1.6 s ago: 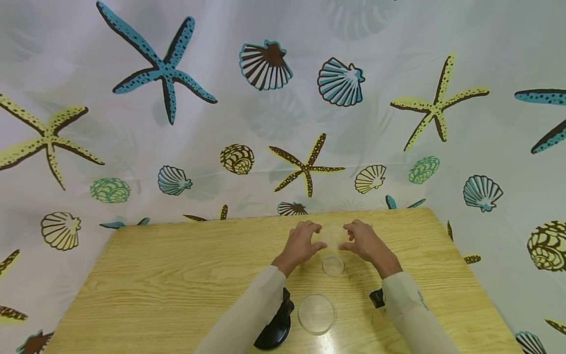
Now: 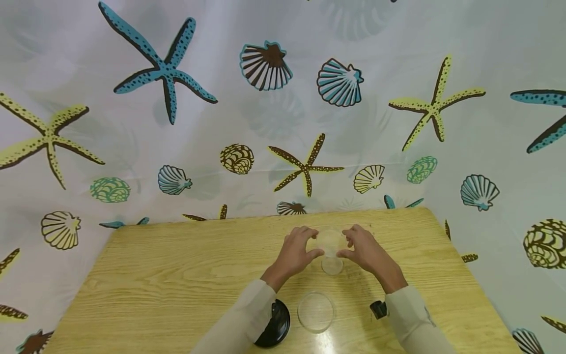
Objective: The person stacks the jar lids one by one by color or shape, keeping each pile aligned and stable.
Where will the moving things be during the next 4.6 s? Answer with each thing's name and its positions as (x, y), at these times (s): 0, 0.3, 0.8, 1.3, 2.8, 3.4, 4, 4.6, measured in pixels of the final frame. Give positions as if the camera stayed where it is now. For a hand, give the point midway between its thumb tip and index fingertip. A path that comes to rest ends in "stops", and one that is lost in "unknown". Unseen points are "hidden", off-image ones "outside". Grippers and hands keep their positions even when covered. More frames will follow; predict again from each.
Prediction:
medium clear jar lid: (330, 244) (330, 245) (328, 252) (328, 255) (323, 270) (321, 276) (319, 282) (317, 290)
left hand: (304, 235) (304, 238) (302, 243) (301, 247) (296, 260) (296, 266) (293, 272) (291, 280)
right hand: (319, 236) (319, 239) (317, 244) (317, 248) (312, 261) (312, 266) (309, 273) (308, 280)

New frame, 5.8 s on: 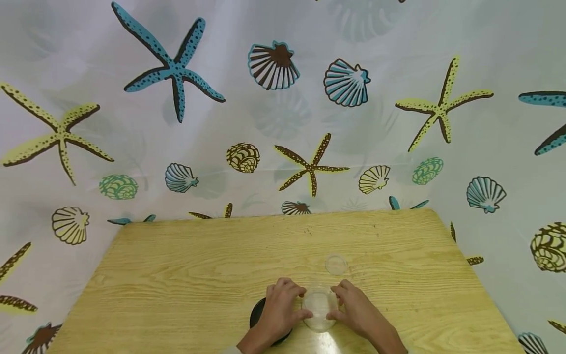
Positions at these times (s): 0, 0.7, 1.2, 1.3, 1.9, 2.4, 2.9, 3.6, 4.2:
left hand: (292, 290) (293, 295) (293, 297) (293, 298) (293, 297) (293, 301) stops

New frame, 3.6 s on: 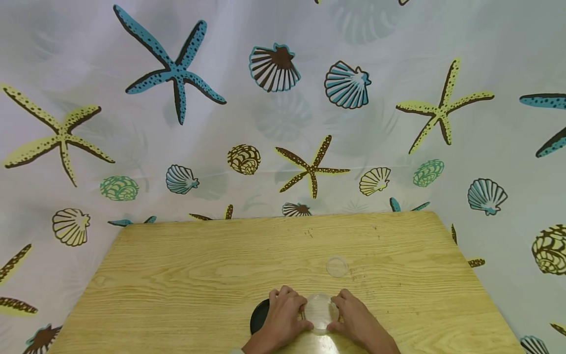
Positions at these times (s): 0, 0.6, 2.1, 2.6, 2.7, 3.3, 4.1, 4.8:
left hand: (292, 306) (292, 306) (292, 298) (294, 289) (294, 288) (298, 276) (298, 264) (303, 253)
right hand: (311, 301) (310, 301) (310, 298) (312, 291) (313, 290) (314, 280) (319, 266) (323, 257)

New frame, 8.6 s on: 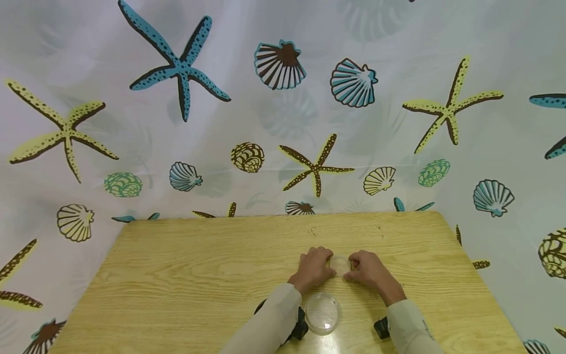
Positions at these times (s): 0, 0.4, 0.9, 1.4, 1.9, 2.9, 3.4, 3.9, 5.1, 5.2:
small clear jar lid: (341, 265) (341, 265) (341, 265) (341, 264) (341, 264) (340, 263) (339, 264) (338, 267) (333, 275) (332, 275)
left hand: (315, 254) (315, 255) (316, 255) (317, 254) (317, 253) (316, 254) (315, 255) (313, 257) (309, 264) (308, 264)

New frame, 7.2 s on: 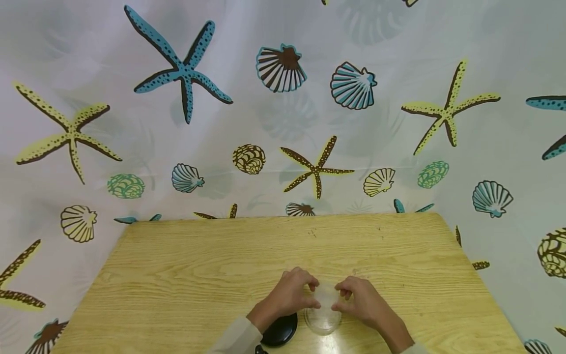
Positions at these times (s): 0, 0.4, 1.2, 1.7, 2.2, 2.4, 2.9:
small clear jar lid: (326, 296) (326, 300) (324, 305) stops
left hand: (302, 284) (302, 287) (301, 293) (301, 294) stops
right hand: (314, 286) (314, 290) (312, 296) stops

